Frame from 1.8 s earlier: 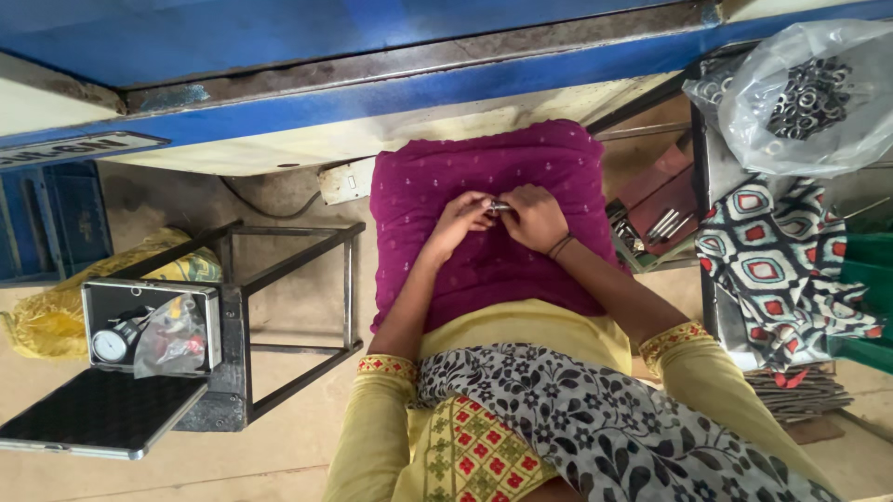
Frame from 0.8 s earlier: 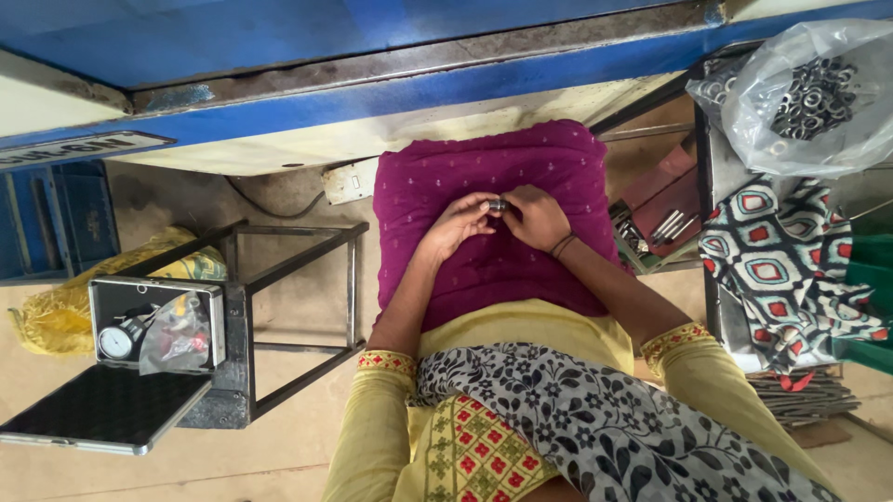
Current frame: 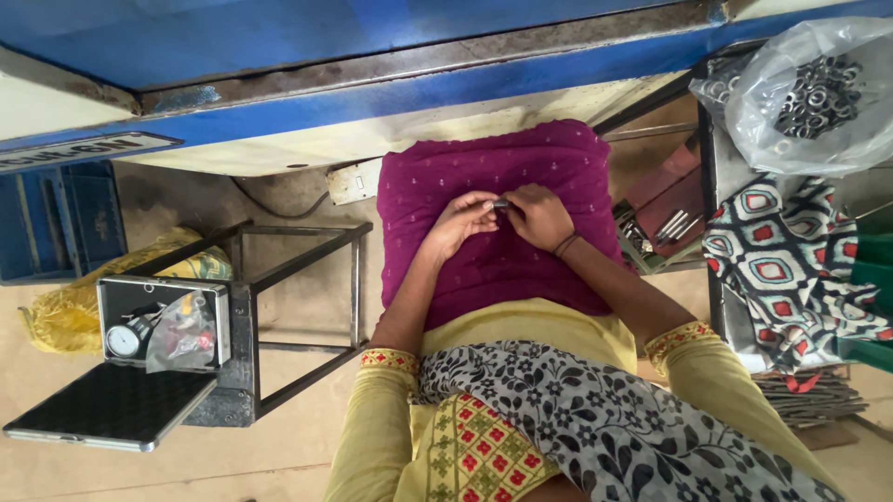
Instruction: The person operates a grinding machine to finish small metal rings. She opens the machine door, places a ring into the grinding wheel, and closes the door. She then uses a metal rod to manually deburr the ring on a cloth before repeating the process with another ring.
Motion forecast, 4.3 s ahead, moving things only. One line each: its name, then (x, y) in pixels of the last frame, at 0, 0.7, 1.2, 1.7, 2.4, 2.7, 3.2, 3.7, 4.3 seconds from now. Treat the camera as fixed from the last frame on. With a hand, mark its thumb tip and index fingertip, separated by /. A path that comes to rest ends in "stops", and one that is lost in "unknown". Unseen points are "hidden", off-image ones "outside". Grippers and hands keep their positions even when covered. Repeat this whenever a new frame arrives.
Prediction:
left hand: (489, 204)/(497, 198) (488, 205)/(492, 195) (488, 197)/(489, 202) (490, 202)/(493, 189) (508, 201)/(507, 195) (496, 209)/(497, 195) (484, 199)/(486, 195) (491, 206)/(492, 194) (497, 216)/(494, 193)
right hand: (511, 211)/(506, 200) (511, 210)/(508, 197) (511, 209)/(506, 195) (515, 207)/(511, 193) (526, 217)/(526, 203) (518, 217)/(515, 202) stops

